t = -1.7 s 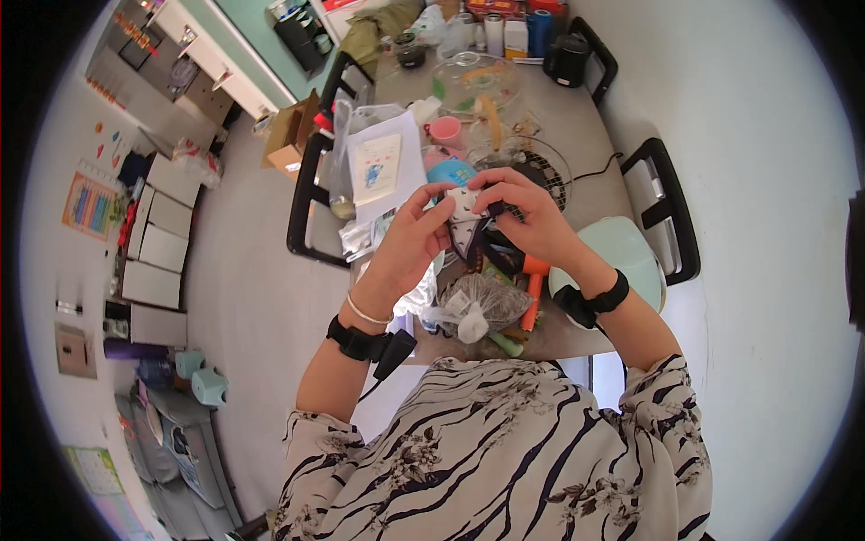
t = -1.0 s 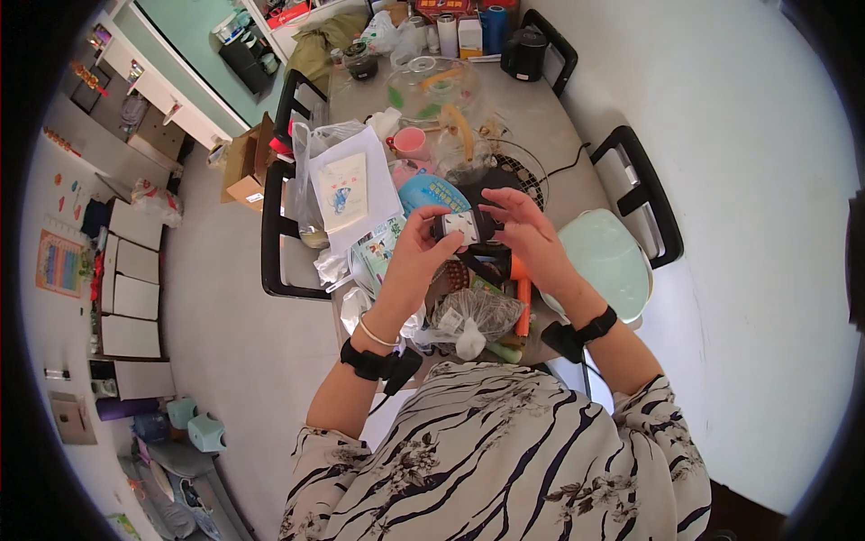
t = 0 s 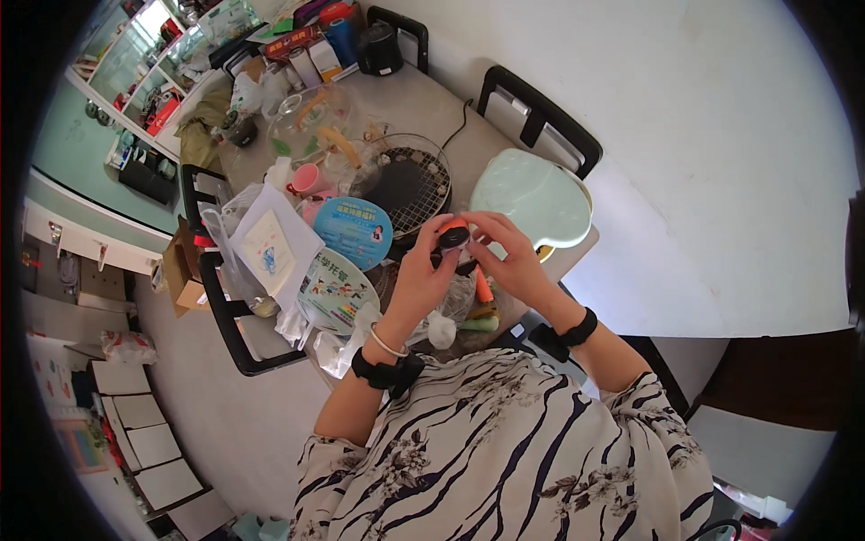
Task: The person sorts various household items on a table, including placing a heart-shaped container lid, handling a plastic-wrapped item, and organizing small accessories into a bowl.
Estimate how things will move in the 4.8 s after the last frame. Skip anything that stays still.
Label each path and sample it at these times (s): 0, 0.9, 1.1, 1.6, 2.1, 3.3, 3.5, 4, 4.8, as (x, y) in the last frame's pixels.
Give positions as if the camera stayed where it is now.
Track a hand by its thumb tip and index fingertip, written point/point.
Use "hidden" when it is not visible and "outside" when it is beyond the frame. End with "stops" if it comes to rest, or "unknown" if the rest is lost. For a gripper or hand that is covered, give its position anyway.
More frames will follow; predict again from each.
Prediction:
white and navy patterned hair bow: (456, 245) (562, 272) (588, 265) (592, 244) (553, 229) (509, 196) (497, 193) (500, 188) hidden
mint green heart-shaped lid: (532, 199) (547, 199) (530, 206) (525, 144) (458, 150) (432, 158) (423, 160) (427, 159) (439, 156)
left hand: (455, 252)/(448, 215) (537, 260)/(538, 233) (529, 251)/(550, 221) (487, 195)/(496, 150) (429, 214)/(398, 180) (405, 226)/(373, 199) (400, 230)/(368, 204) (405, 227)/(374, 200) (410, 228)/(379, 199)
right hand: (473, 249)/(464, 217) (564, 276)/(566, 266) (591, 265)/(593, 260) (596, 245)/(597, 242) (559, 230)/(562, 223) (513, 197)/(518, 190) (497, 198)/(507, 192) (499, 190)/(501, 175) (502, 194)/(503, 192)

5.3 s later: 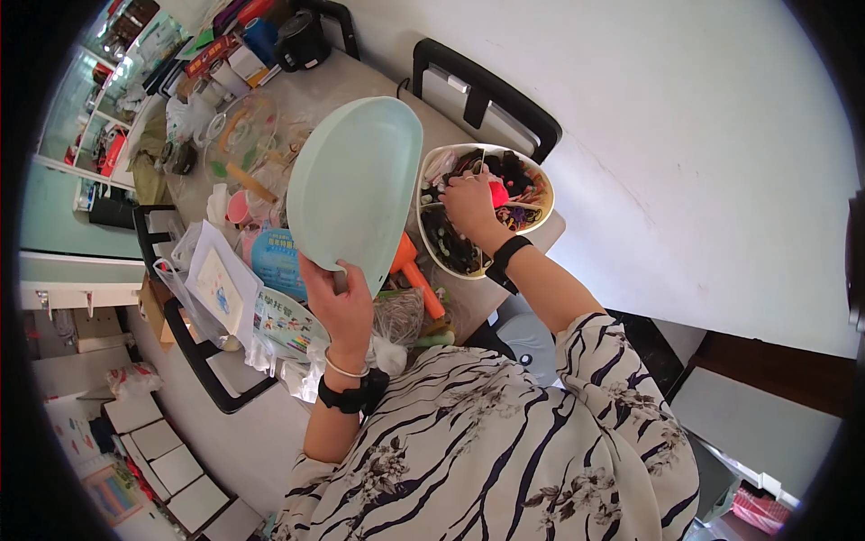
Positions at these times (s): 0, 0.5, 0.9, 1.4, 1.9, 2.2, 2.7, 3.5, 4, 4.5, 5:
white and navy patterned hair bow: hidden hidden (449, 179) (442, 186) (446, 159) (444, 172) (453, 177) (436, 166) (442, 185) hidden hidden
mint green heart-shaped lid: (355, 191) (354, 196) (360, 195) (352, 196) (370, 152) (385, 140) (378, 150) (364, 166) stops
left hand: (346, 262)/(304, 235) (344, 265)/(303, 239) (349, 262)/(308, 234) (341, 261)/(301, 235) (357, 217)/(321, 177) (363, 182)/(334, 136) (359, 197)/(341, 150) (446, 204)/(442, 187) (447, 206)/(441, 183) (448, 207)/(440, 179) (449, 215)/(438, 186)
right hand: (445, 198)/(452, 197) (449, 204)/(451, 200) (450, 189)/(457, 175) (447, 195)/(445, 182) (450, 173)/(442, 156) (453, 182)/(434, 174) (459, 185)/(442, 176) (442, 169)/(439, 157) (449, 181)/(441, 176) (466, 163)/(456, 160) (455, 177)/(450, 174)

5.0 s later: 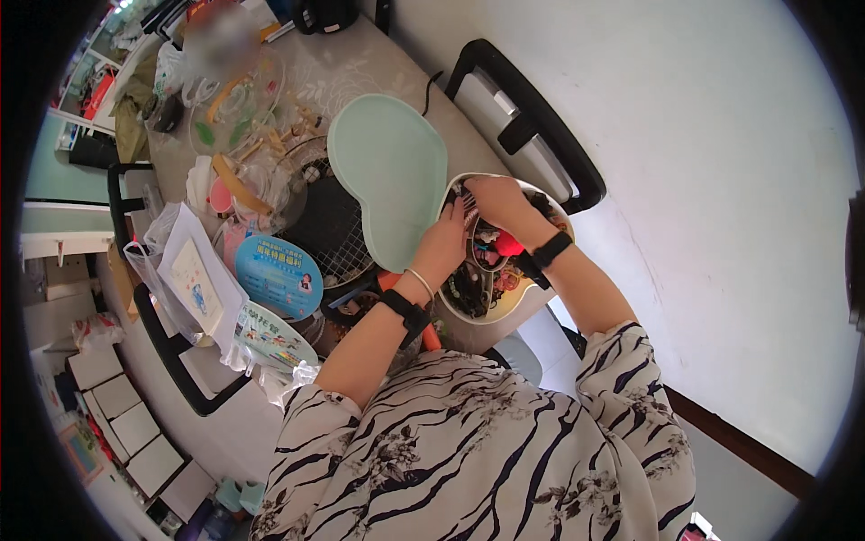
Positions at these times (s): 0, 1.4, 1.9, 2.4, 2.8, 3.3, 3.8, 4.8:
red fluffy hair tie: (508, 243) (508, 239) (514, 236) (518, 240) (525, 222) (529, 229) (538, 232) (536, 227)
left hand: (466, 236)/(458, 203) (452, 234)/(454, 217) (461, 248)/(466, 239) (463, 258)/(469, 252) (475, 270)/(487, 255) (486, 255)/(490, 234) (502, 243)/(504, 232) (502, 247)/(502, 237)
right hand: (478, 195)/(472, 190) (519, 234)/(516, 223) (524, 214)/(519, 211) (514, 245)/(515, 230) (525, 218)/(526, 206) (529, 222)/(535, 216) (538, 224)/(544, 219) (544, 221)/(543, 217)

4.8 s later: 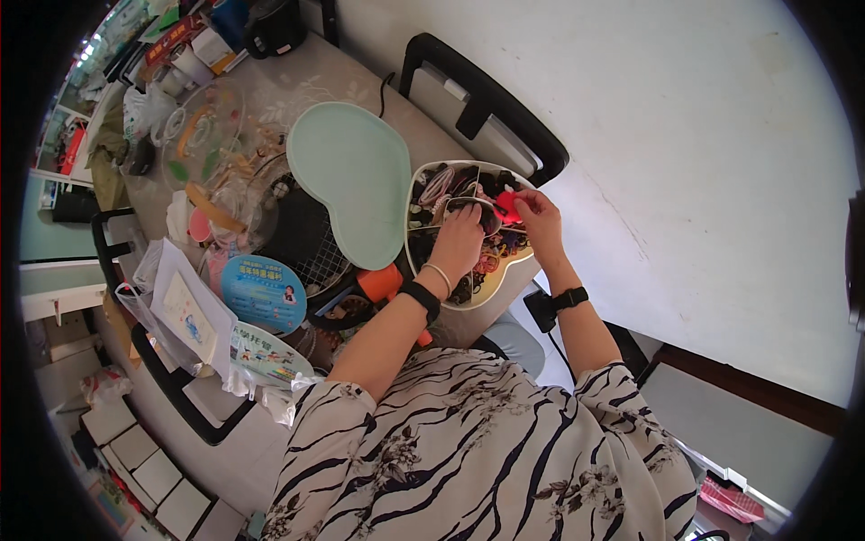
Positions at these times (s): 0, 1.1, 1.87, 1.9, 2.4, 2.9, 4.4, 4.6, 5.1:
mint green heart-shaped lid: (351, 177) (351, 177) (351, 177) (351, 177) (351, 177) (351, 177) (473, 221) stops
red fluffy hair tie: (508, 207) (483, 212) (484, 226) (485, 226) (483, 219) hidden hidden hidden hidden
left hand: (479, 232)/(478, 223) (473, 238)/(472, 229) (476, 237)/(477, 220) (476, 238)/(479, 220) (465, 250)/(466, 240) (393, 230)/(382, 204) (408, 223)/(394, 205) (418, 232)/(402, 212) (423, 246)/(405, 224)
right hand: (517, 200)/(517, 197) (491, 228)/(490, 226) (493, 224)/(488, 222) (493, 225)/(488, 223) (494, 227)/(482, 211) (486, 223)/(471, 211) (525, 230)/(520, 233) (533, 231)/(523, 234) (529, 237)/(534, 233)

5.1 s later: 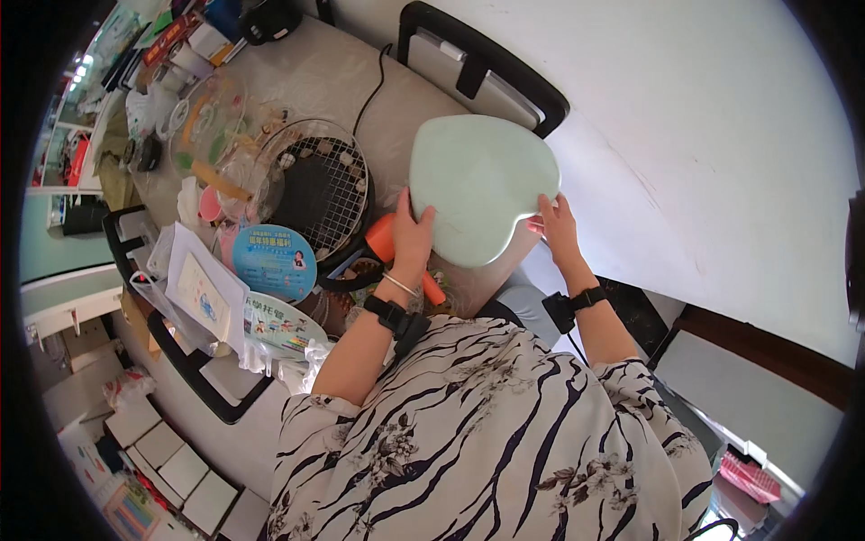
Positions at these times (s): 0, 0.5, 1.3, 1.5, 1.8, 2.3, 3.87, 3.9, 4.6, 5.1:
mint green heart-shaped lid: (481, 184) (482, 186) (483, 185) (498, 200) (488, 187) (483, 184) (444, 144) (441, 141) (477, 180) (484, 190)
heart-shaped divided box of hair accessories: (479, 189) (479, 189) (479, 189) (479, 189) (479, 189) hidden (454, 159) (451, 157) (488, 192) (491, 198)
left hand: (431, 210)/(411, 189) (421, 170)/(420, 165) (427, 167)/(421, 158) (467, 201)/(444, 172) (452, 175)/(431, 152) (429, 164)/(417, 153) (431, 198)/(434, 204) (435, 195)/(438, 199) (426, 208)/(427, 203) (428, 200)/(430, 200)
right hand: (541, 197)/(546, 194) (546, 173)/(557, 164) (551, 175)/(555, 166) (562, 202)/(559, 191) (561, 187)/(563, 182) (549, 169)/(557, 165) (485, 135)/(496, 111) (480, 134)/(492, 106) (516, 215)/(531, 205) (516, 210)/(509, 211)

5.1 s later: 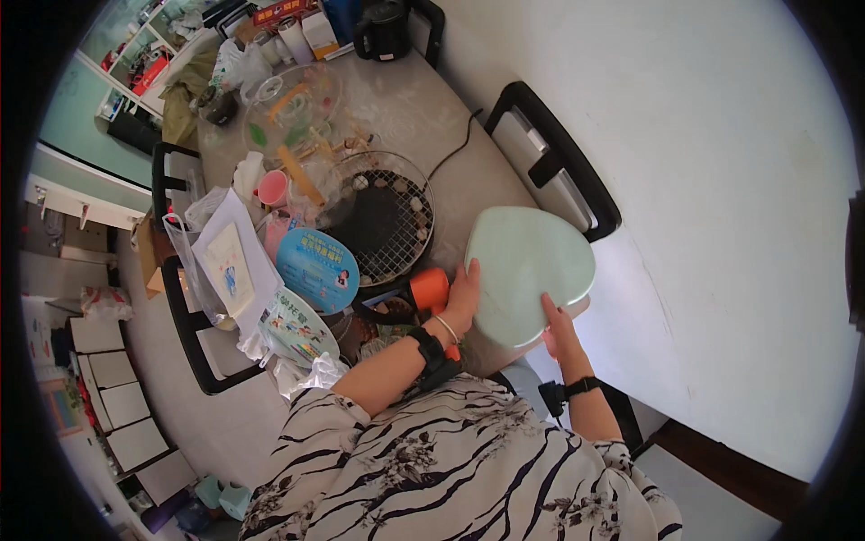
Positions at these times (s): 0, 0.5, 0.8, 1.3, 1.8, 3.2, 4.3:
mint green heart-shaped lid: (527, 270) (529, 262) (516, 248) (511, 239) (518, 252) (512, 264) (512, 264)
heart-shaped divided box of hair accessories: (531, 280) (528, 279) (519, 262) (513, 242) (515, 261) hidden hidden
glass teapot with wooden handle: (316, 191) (316, 191) (316, 191) (316, 191) (316, 191) (325, 188) (532, 196)
round blue advertising fan: (318, 269) (318, 269) (318, 269) (318, 269) (318, 269) (294, 287) (291, 300)
left hand: (475, 264)/(474, 264) (484, 284)/(478, 276) (464, 262)/(457, 252) (461, 258)/(452, 251) (473, 287)/(464, 285) (342, 315)/(332, 293) (329, 242)/(305, 230)
right hand: (548, 297)/(540, 295) (550, 285)/(539, 281) (532, 279)/(522, 277) (527, 272)/(519, 274) (540, 304)/(536, 316) (299, 163)/(310, 142) (550, 173)/(545, 171)

